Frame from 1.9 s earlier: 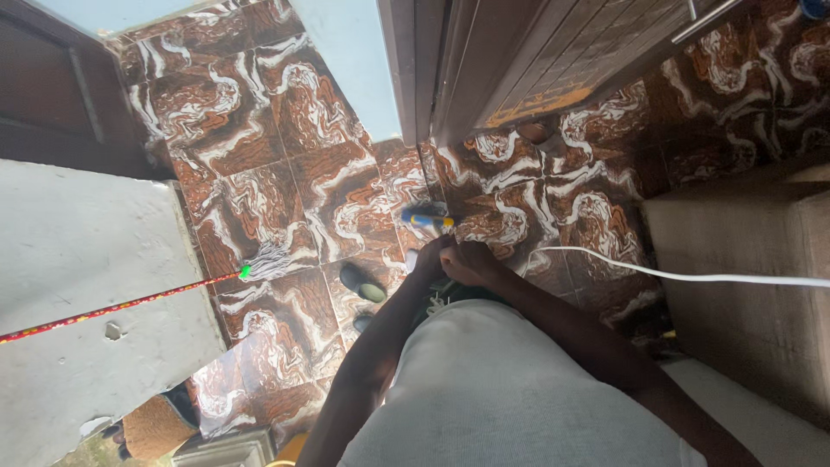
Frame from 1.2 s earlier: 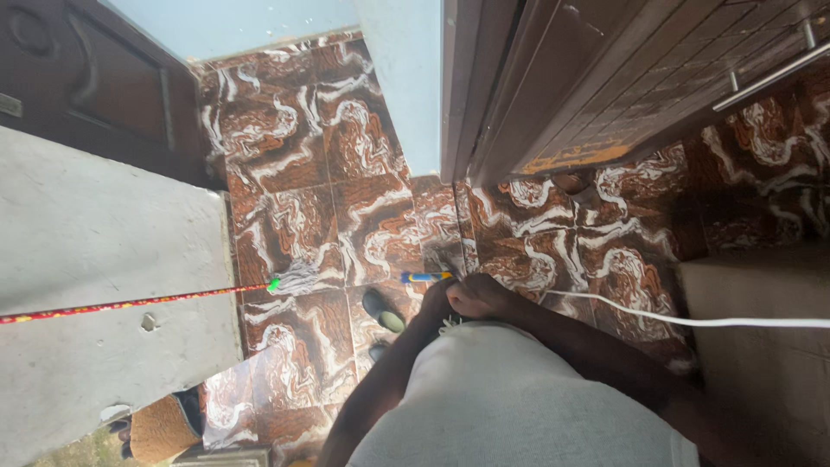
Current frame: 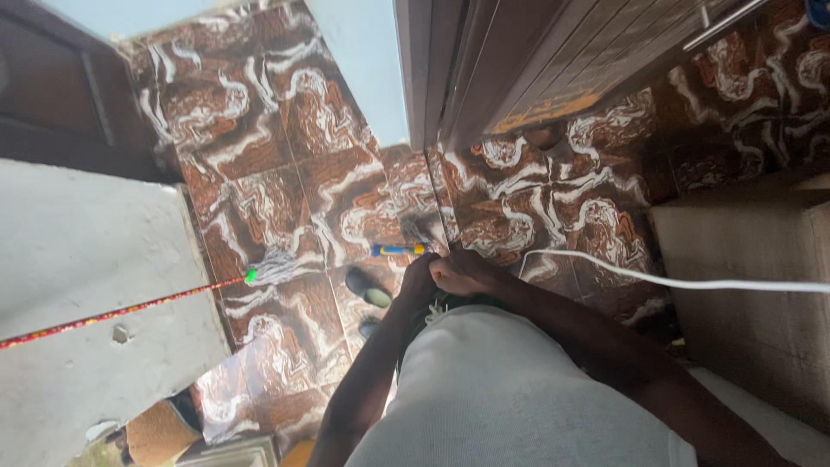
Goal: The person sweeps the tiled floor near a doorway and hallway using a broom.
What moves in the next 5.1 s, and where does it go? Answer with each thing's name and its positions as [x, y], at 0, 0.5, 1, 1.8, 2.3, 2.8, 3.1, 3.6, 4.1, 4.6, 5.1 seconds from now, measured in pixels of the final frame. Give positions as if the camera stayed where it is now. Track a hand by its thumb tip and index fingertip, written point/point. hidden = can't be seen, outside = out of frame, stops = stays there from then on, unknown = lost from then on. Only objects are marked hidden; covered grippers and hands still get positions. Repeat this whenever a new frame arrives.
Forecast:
blue and yellow broom with striped handle: [403, 250] [412, 214] [376, 188] [400, 144] [393, 172] [380, 192] [386, 211] [381, 218] [377, 241] [366, 190] [355, 161]
left hand: [443, 272]/[442, 267] [443, 253]/[440, 242] [413, 211]/[414, 205] [389, 196]/[392, 189] [383, 208]/[389, 202] [375, 262]/[373, 251] [370, 261]/[371, 253] [362, 273]/[365, 266] [354, 289]/[358, 282] [343, 231]/[346, 224] [333, 200]/[347, 195]
right hand: [439, 276]/[440, 278] [435, 259]/[440, 256] [404, 204]/[405, 205] [381, 175]/[383, 179] [359, 190]/[365, 190] [362, 256]/[367, 253] [358, 258]/[361, 259] [343, 279]/[349, 278] [334, 286]/[343, 283] [323, 216]/[327, 220] [302, 172]/[307, 179]

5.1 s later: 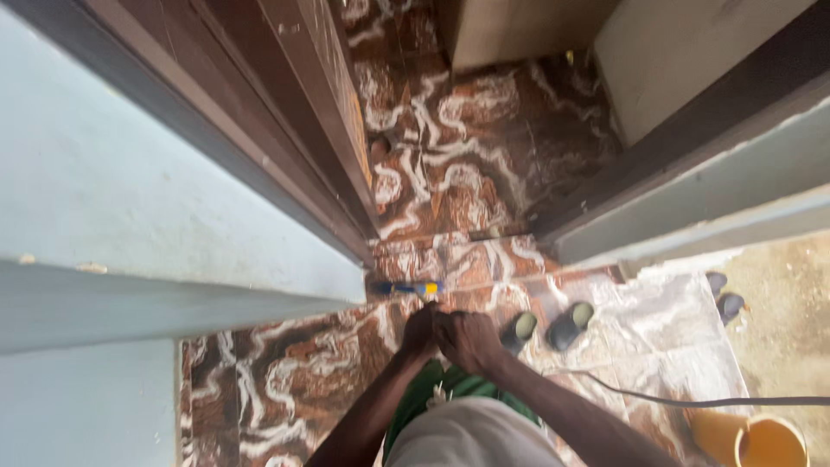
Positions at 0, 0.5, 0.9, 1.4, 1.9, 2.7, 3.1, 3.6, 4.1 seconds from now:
blue and yellow broom with striped handle: [418, 289] [414, 291] [421, 274] [455, 246] [478, 237] [533, 232] [538, 241] [566, 232] [548, 247]
left hand: [451, 328]/[445, 314] [456, 327]/[446, 324] [463, 319]/[456, 311] [497, 285]/[485, 283] [511, 283]/[505, 278] [563, 280]/[555, 276] [563, 299]/[552, 292] [593, 288]/[591, 279] [610, 286]/[601, 283]
right hand: [437, 336]/[443, 334] [443, 339]/[445, 336] [443, 330]/[448, 324] [491, 299]/[489, 293] [516, 289]/[517, 286] [577, 276]/[575, 274] [574, 295]/[572, 292] [598, 285]/[602, 287] [622, 274]/[617, 275]

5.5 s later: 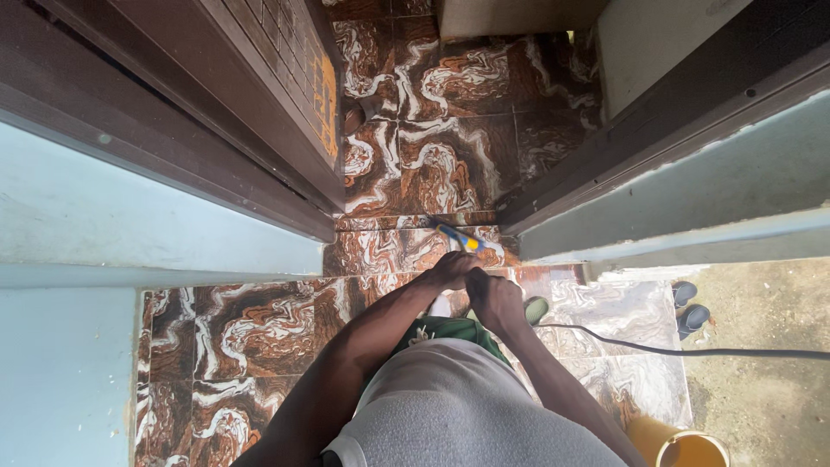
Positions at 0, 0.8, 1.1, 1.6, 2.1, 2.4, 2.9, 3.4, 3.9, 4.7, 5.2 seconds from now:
blue and yellow broom with striped handle: [460, 240] [416, 254] [402, 251] [385, 265] [380, 243] [318, 281] [304, 255] [285, 297] [253, 383] outside [117, 448]
left hand: [480, 275]/[476, 273] [458, 284]/[454, 279] [457, 279]/[449, 275] [445, 287]/[436, 284] [423, 279]/[415, 275] [394, 300]/[384, 295] [354, 283]/[349, 278] [352, 328]/[343, 315] [336, 382]/[323, 378] [254, 466]/[250, 466] [208, 438]/[207, 437]
right hand: [469, 279]/[473, 279] [452, 283]/[453, 280] [455, 281]/[456, 280] [435, 282]/[435, 283] [389, 284]/[393, 283] [362, 299]/[362, 297] [313, 297]/[318, 292] [303, 348]/[309, 338] [299, 419]/[300, 410] outside outside

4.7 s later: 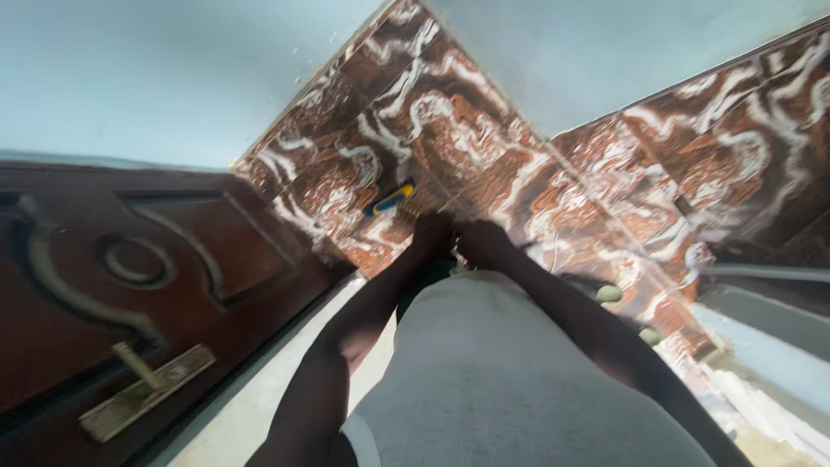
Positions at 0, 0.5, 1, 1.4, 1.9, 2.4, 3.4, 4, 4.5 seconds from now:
blue and yellow broom with striped handle: [394, 200] [393, 117] [370, 67] [355, 9] outside outside outside [425, 3] [439, 40]
left hand: [455, 236]/[450, 233] [445, 182]/[441, 180] [419, 131]/[416, 126] [395, 92]/[397, 69] [368, 59]/[364, 49] [383, 17]/[388, 7] [423, 66]/[419, 58] [427, 87]/[435, 78] [450, 131]/[447, 122]
right hand: [460, 244]/[457, 238] [442, 190]/[437, 195] [422, 155]/[421, 155] [387, 101]/[391, 90] [359, 61]/[359, 54] [373, 9]/[375, 10] [405, 43]/[411, 31] [417, 63]/[423, 67] [438, 124]/[443, 113]

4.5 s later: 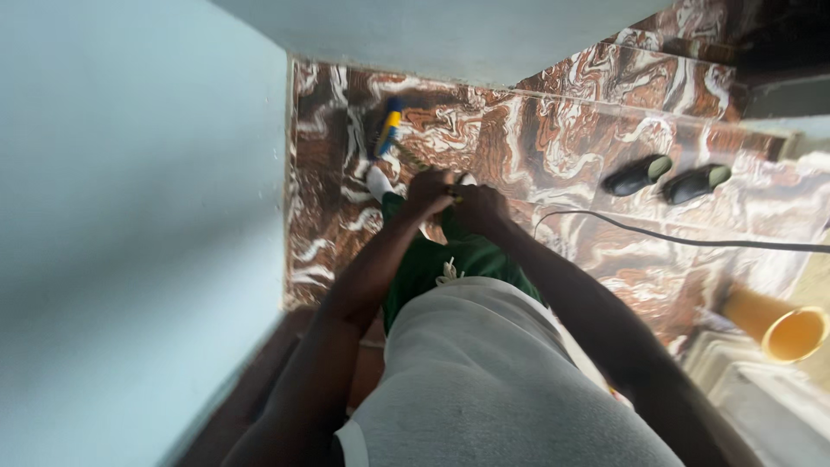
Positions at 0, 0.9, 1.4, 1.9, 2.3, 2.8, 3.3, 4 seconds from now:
blue and yellow broom with striped handle: [393, 134] [366, 191] [306, 227] [253, 216] [264, 229] [312, 230] [421, 258] [397, 283]
left hand: [454, 190]/[445, 183] [404, 216]/[397, 210] [350, 218]/[335, 211] [300, 181]/[286, 185] [306, 162]/[288, 168] [340, 173]/[337, 174] [426, 201]/[423, 207] [387, 209]/[383, 216]
right hand: [454, 210]/[448, 194] [385, 239]/[391, 234] [320, 247]/[332, 236] [288, 222]/[283, 212] [305, 185]/[303, 180] [359, 186]/[354, 182] [432, 213]/[431, 209] [405, 221]/[402, 219]

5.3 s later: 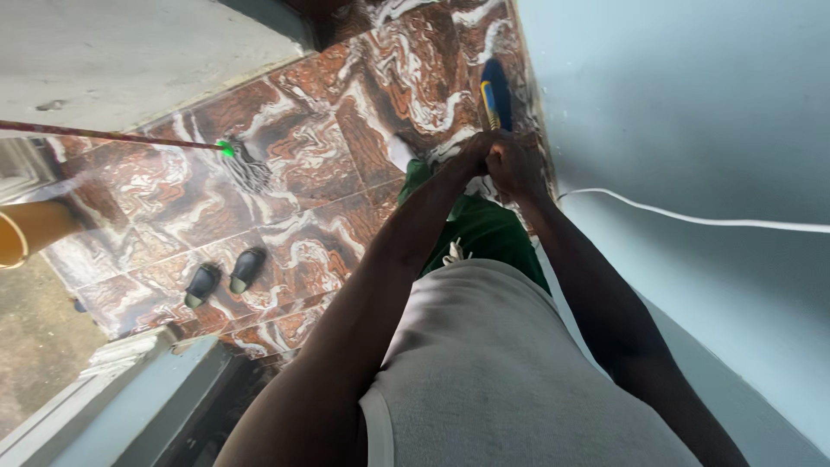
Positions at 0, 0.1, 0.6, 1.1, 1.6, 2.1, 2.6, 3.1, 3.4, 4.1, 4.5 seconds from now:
blue and yellow broom with striped handle: [493, 101] [470, 100] [345, 107] [413, 83] [349, 82] [448, 8] outside outside outside [302, 35] [261, 108]
left hand: [510, 164]/[514, 151] [489, 165]/[493, 150] [419, 157]/[416, 147] [436, 152]/[436, 142] [408, 134]/[408, 128] [478, 101]/[478, 87] [515, 45]/[511, 36] [510, 13]/[506, 6] [474, 32]/[469, 27] [360, 75]/[353, 73] [332, 120]/[325, 112]
right hand: [490, 159]/[492, 161] [472, 159]/[475, 159] [406, 163]/[410, 166] [408, 156]/[413, 155] [391, 140]/[394, 140] [455, 106]/[460, 104] [503, 44]/[506, 43] outside [454, 37]/[459, 33] [343, 91]/[350, 85] [313, 124]/[320, 122]

